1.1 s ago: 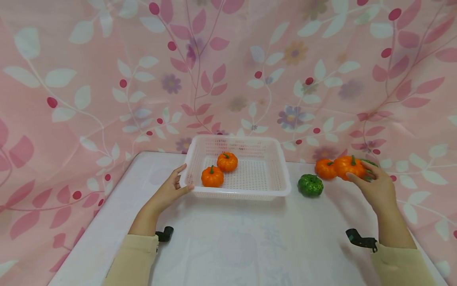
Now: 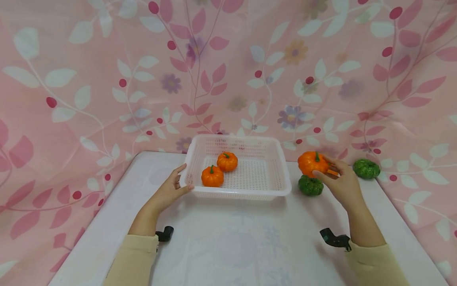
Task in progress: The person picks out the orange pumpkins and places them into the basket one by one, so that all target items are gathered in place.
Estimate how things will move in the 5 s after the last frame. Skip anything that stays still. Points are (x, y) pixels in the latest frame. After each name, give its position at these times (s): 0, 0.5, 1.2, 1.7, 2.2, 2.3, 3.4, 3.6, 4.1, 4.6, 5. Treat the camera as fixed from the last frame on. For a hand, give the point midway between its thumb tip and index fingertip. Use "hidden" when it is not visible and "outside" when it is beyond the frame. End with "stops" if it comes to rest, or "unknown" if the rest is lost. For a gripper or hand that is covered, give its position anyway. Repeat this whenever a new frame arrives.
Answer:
orange pumpkin: (313, 164) (296, 166) (274, 167) (260, 170) (252, 173) (251, 173) (247, 178) stops
right hand: (319, 163) (302, 165) (278, 166) (262, 168) (252, 171) (251, 172) (248, 176) (248, 176) (248, 176) (252, 170) (258, 167)

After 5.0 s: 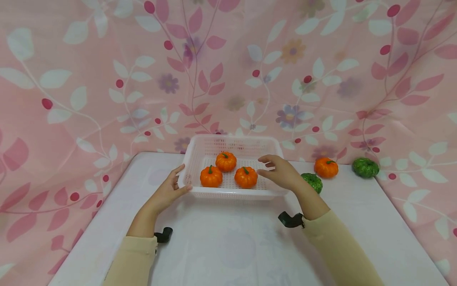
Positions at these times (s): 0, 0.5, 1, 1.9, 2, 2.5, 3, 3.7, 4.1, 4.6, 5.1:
right hand: (257, 167) (272, 165) (294, 164) (329, 166) (331, 166) stops

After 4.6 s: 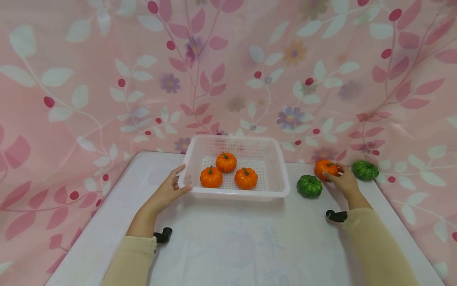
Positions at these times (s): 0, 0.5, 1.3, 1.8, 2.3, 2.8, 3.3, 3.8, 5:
orange pumpkin: (326, 170) (329, 170) (333, 171) (334, 172) (331, 171) (322, 167) (305, 161) (288, 155) (260, 151)
right hand: (331, 168) (334, 167) (338, 168) (339, 170) (336, 169) (328, 165) (310, 158) (292, 151) (261, 148)

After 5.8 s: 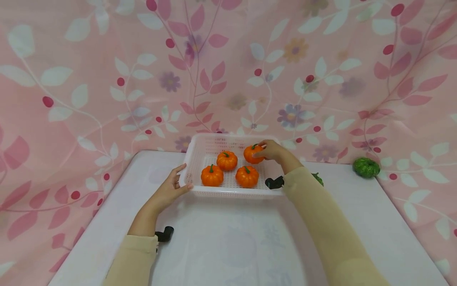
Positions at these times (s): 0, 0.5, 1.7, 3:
right hand: (254, 151) (252, 155) (253, 158) (265, 153)

